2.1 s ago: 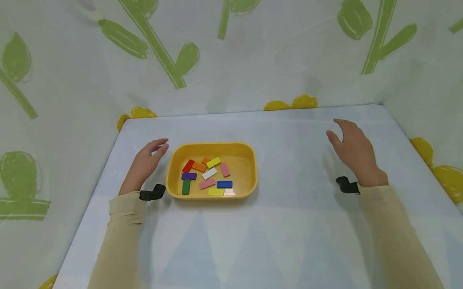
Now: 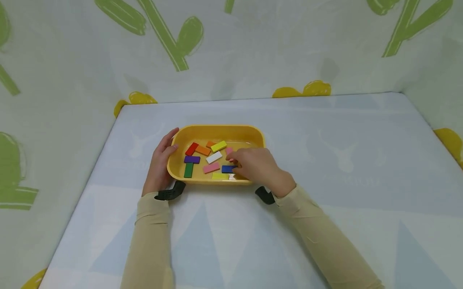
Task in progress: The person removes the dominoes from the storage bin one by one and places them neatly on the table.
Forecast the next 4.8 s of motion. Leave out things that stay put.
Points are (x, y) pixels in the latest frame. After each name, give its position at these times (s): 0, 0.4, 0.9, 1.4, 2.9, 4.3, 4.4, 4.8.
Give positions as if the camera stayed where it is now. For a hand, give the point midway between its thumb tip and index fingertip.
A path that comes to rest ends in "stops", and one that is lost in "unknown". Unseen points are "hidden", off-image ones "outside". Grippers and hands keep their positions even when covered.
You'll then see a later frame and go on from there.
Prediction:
blue domino: (229, 169) (229, 171) (231, 172) (232, 170) (281, 129) (292, 141) stops

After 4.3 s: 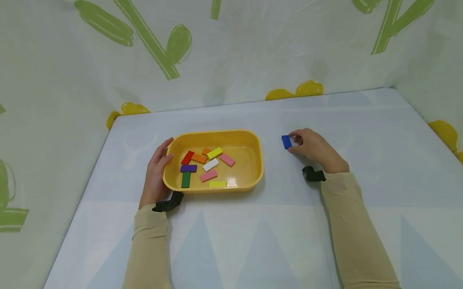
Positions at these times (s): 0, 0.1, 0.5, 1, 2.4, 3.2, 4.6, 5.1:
yellow domino: (218, 184) (218, 184) (218, 184) (218, 184) (218, 184) hidden (218, 174) (222, 162)
right hand: (289, 143) (288, 143) (287, 143) (289, 132) (217, 169) (210, 184) (213, 177) (219, 165)

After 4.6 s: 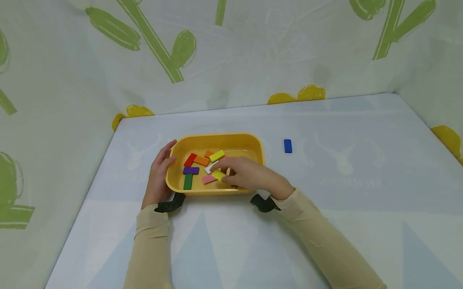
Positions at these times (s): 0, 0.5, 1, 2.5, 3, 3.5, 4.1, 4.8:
yellow domino: (219, 176) (224, 164) (252, 140) (297, 138) (299, 143) stops
right hand: (214, 177) (220, 166) (248, 142) (295, 137) (297, 145) stops

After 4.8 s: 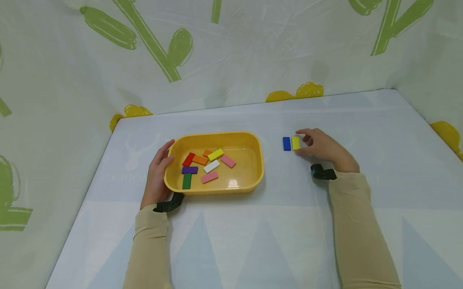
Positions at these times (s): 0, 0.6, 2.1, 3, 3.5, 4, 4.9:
right hand: (296, 142) (297, 124) (222, 153) (208, 180) (202, 184) (203, 186) (205, 188)

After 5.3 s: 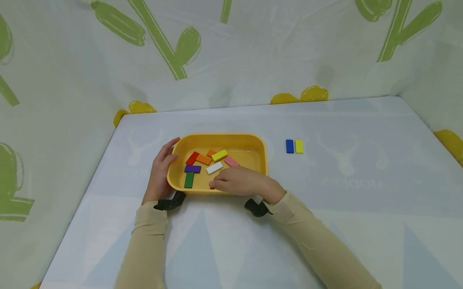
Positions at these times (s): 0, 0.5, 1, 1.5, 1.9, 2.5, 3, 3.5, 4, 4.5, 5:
pink domino: (214, 185) (216, 186) (220, 185) (234, 160) (266, 132) (298, 127) (310, 138) (309, 145) stops
right hand: (211, 190) (210, 189) (216, 187) (232, 160) (263, 128) (298, 120) (309, 132) (309, 140) (307, 143) (306, 147) (306, 147)

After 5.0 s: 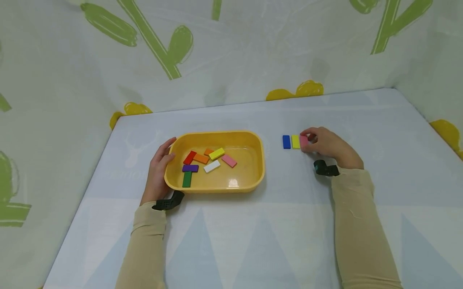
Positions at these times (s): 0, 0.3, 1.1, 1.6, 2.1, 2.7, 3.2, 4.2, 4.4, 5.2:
pink domino: (229, 161) (229, 161) (229, 161) (229, 161) (229, 161) (229, 161) (229, 166) (230, 175) stops
right hand: (302, 143) (302, 143) (303, 119) (281, 116) (245, 133) (220, 163) (221, 168) (225, 179) stops

